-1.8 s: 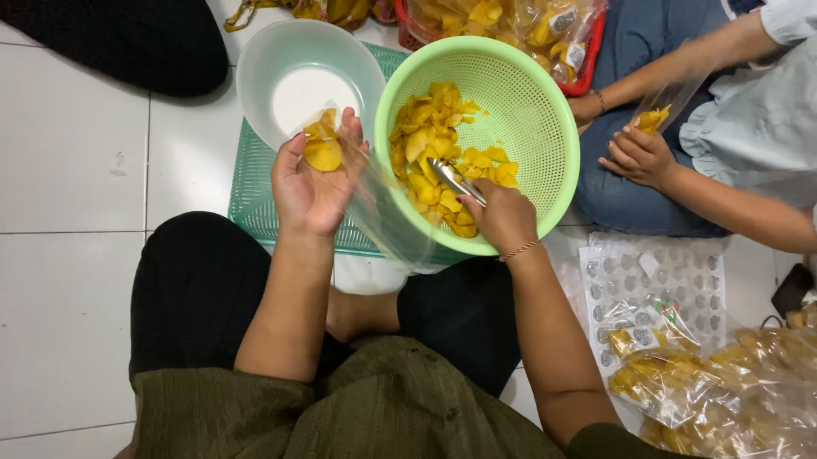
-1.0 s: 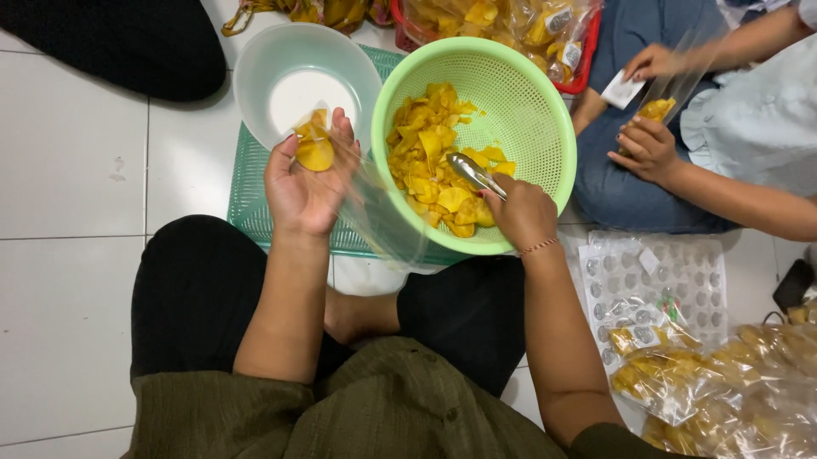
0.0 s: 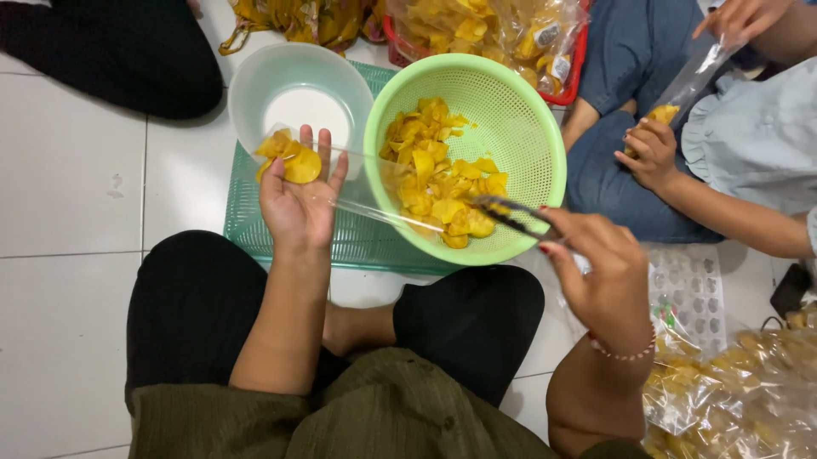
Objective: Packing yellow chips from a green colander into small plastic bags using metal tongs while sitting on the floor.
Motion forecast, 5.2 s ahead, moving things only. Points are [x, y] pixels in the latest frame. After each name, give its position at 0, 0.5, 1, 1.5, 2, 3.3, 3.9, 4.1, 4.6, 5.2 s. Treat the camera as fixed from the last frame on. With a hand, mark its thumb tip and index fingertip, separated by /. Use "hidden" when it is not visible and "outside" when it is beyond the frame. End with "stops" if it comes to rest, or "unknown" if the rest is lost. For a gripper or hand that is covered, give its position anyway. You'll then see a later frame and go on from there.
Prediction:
metal tongs: [521, 218] [514, 212] [532, 203] [508, 196] [445, 181] [500, 194] [478, 189] [524, 207] [458, 224] [456, 212]
clear plastic bag with chips: [342, 186] [362, 186] [362, 183] [339, 177] [340, 185] [339, 183] [327, 179] [326, 177] [361, 189] [319, 181]
large yellow chip: hidden hidden hidden hidden hidden hidden [427, 164] [461, 168] [384, 197] [318, 182]
left hand: [275, 160]/[289, 138] [292, 159]/[307, 141] [292, 160]/[305, 142] [263, 154]/[281, 135] [264, 160]/[284, 140] [267, 156]/[285, 136] [250, 158]/[262, 135] [255, 159]/[265, 136] [305, 165]/[311, 140] [245, 165]/[255, 139]
right hand: [537, 245]/[538, 213] [520, 239]/[531, 195] [521, 241]/[557, 173] [517, 226]/[527, 189] [451, 203]/[463, 177] [515, 215]/[515, 195] [496, 209]/[494, 188] [538, 230]/[534, 205] [476, 244]/[472, 215] [472, 225]/[469, 214]

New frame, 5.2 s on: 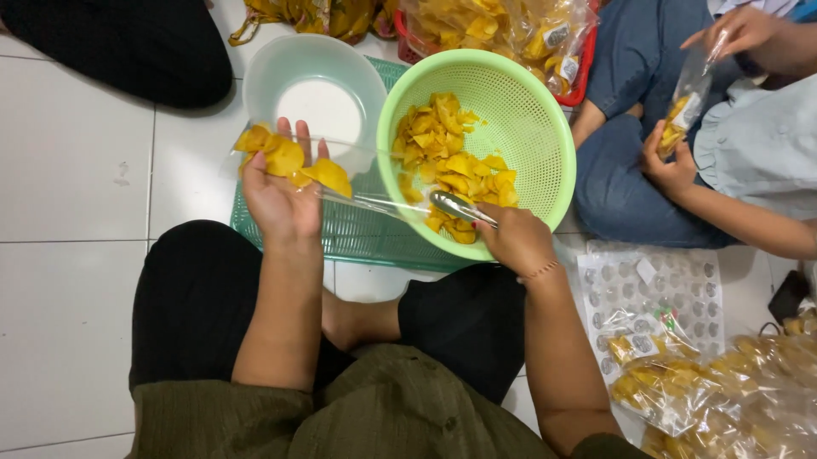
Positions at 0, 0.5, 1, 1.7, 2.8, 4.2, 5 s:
metal tongs: [465, 210] [476, 200] [489, 214] [504, 185] [480, 173] [498, 185] [502, 209]
clear plastic bag with chips: [329, 175] [327, 174] [350, 173] [327, 168] [331, 175] stops
large yellow chip: [328, 176] [327, 176] [357, 178] hidden hidden hidden hidden
left hand: [256, 156]/[266, 130] [254, 156]/[263, 131] [285, 157]/[286, 130] [256, 158]/[258, 132] [264, 158]/[268, 133] [265, 160]/[268, 135] [272, 157]/[273, 132]
right hand: [480, 224]/[477, 213] [498, 219]/[492, 208] [512, 238]/[507, 215] [515, 206]/[520, 191] [490, 188]/[495, 178] [511, 203]/[509, 188] [523, 227]/[514, 202]

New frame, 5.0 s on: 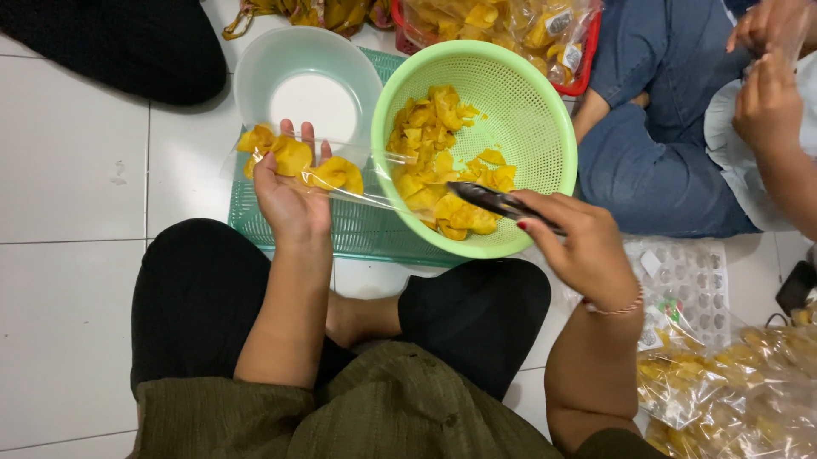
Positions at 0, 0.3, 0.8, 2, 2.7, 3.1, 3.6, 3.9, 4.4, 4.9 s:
metal tongs: [500, 204] [458, 191] [495, 176] [493, 174] [502, 175] [492, 180] [519, 184] [492, 196] [520, 199] [550, 201]
clear plastic bag with chips: [332, 171] [358, 177] [331, 171] [326, 169] [324, 168] [329, 171] [408, 201] [426, 178] [326, 122] [327, 132]
left hand: [267, 156]/[268, 130] [298, 160]/[299, 134] [265, 159]/[267, 132] [256, 156]/[258, 129] [257, 154]/[259, 128] [260, 155]/[264, 130] [348, 158]/[359, 128] [371, 139]/[404, 126] [302, 80]/[311, 86] [283, 84]/[259, 48]
right hand: [522, 222]/[512, 196] [476, 214]/[477, 184] [508, 190]/[511, 181] [519, 196]/[508, 179] [516, 195]/[519, 179] [507, 198]/[509, 184] [541, 253]/[520, 172] [504, 275]/[486, 161] [534, 237]/[512, 174] [557, 241]/[538, 215]

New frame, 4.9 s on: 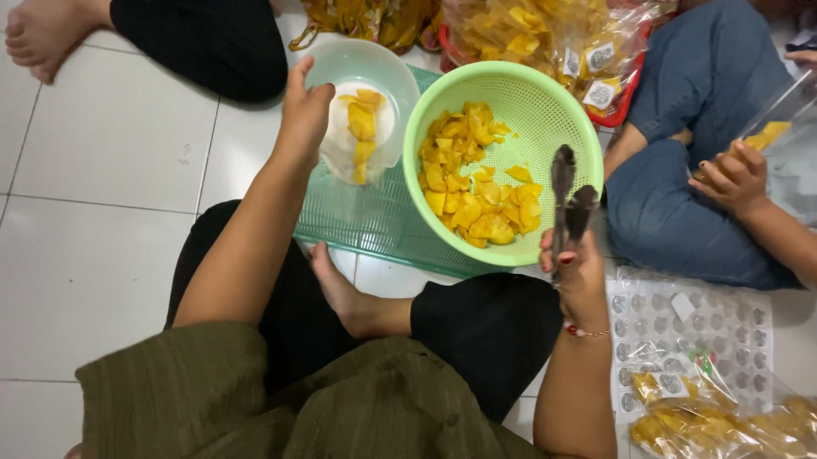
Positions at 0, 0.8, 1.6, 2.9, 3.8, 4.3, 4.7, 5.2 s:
metal tongs: [567, 217] [551, 179] [409, 209] [485, 205] [487, 204] [500, 208] [477, 217] [502, 205]
clear plastic bag with chips: [361, 138] [360, 147] [359, 148] [359, 146] [350, 151] stops
small yellow chip: [518, 173] [522, 167] [358, 197] hidden hidden hidden hidden hidden
left hand: [327, 91]/[311, 59] [340, 207]/[328, 183] [335, 189]/[338, 185] [348, 189]/[348, 148] [340, 213]/[328, 172] [340, 213]/[332, 193] [341, 213]/[334, 196] [337, 213]/[328, 203]
right hand: [569, 256]/[554, 232] [559, 195]/[574, 190] [429, 234]/[429, 195] [496, 218]/[499, 207] [493, 225]/[501, 213] [505, 232]/[516, 217] [476, 234]/[492, 223] [503, 226]/[515, 216]

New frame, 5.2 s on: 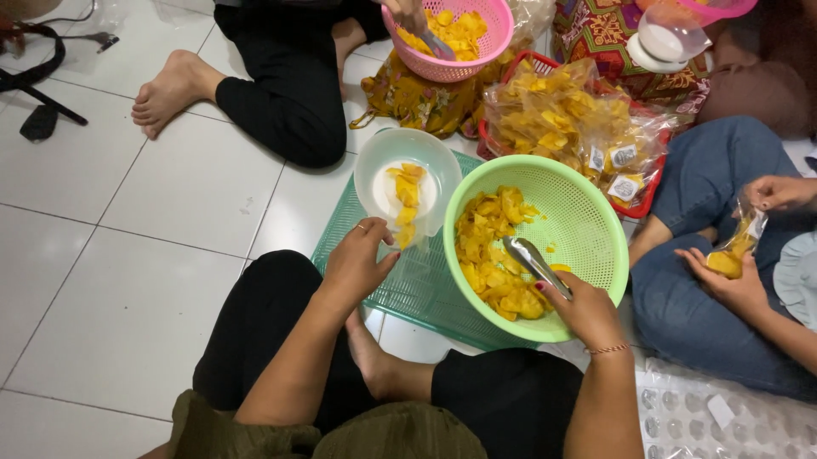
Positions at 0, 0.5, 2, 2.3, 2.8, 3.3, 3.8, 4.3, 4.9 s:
metal tongs: [539, 266] [524, 276] [548, 278] [549, 276] [539, 277] [543, 278] [451, 330] [434, 296] [445, 307]
yellow chip: hidden hidden hidden hidden hidden hidden [410, 278] [419, 238] [422, 242]
left hand: [393, 258]/[387, 248] [392, 251]/[388, 245] [402, 265]/[401, 254] [406, 265]/[404, 255] [408, 272]/[406, 244] [402, 270]/[398, 241] [401, 274]/[404, 247] [395, 266]/[409, 242] [396, 265]/[412, 246]
right hand: [540, 285]/[551, 279] [527, 291]/[544, 288] [562, 298]/[567, 288] [560, 297]/[567, 287] [548, 295]/[561, 285] [556, 295]/[556, 286] [458, 340]/[450, 343] [441, 297]/[427, 298] [461, 307]/[436, 310]

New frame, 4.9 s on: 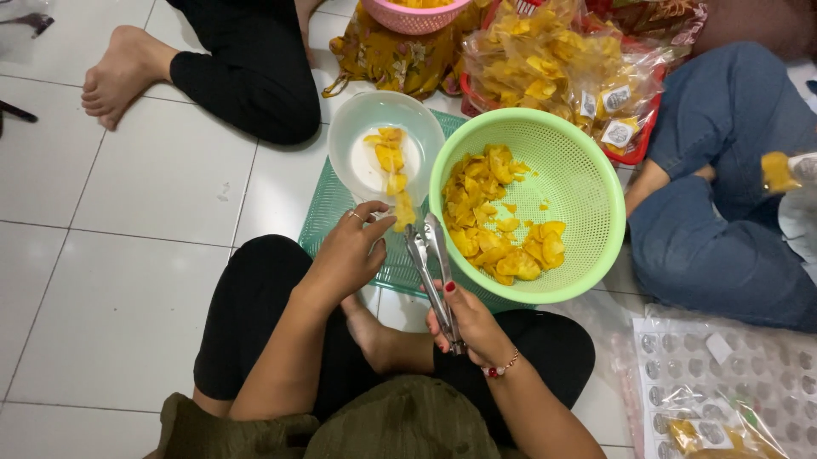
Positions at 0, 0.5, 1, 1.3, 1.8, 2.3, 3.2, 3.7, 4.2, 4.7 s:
metal tongs: [437, 280] [439, 276] [444, 277] [462, 275] [557, 262] [538, 262] [527, 248] [542, 244] [513, 244] [520, 252]
right hand: [452, 280]/[428, 284] [459, 276]/[430, 282] [465, 276]/[433, 281] [480, 277]/[451, 277] [569, 287]/[579, 265] [549, 281]/[561, 263] [538, 263]/[549, 255] [554, 260]/[565, 253] [526, 259]/[534, 255] [533, 267]/[538, 261]

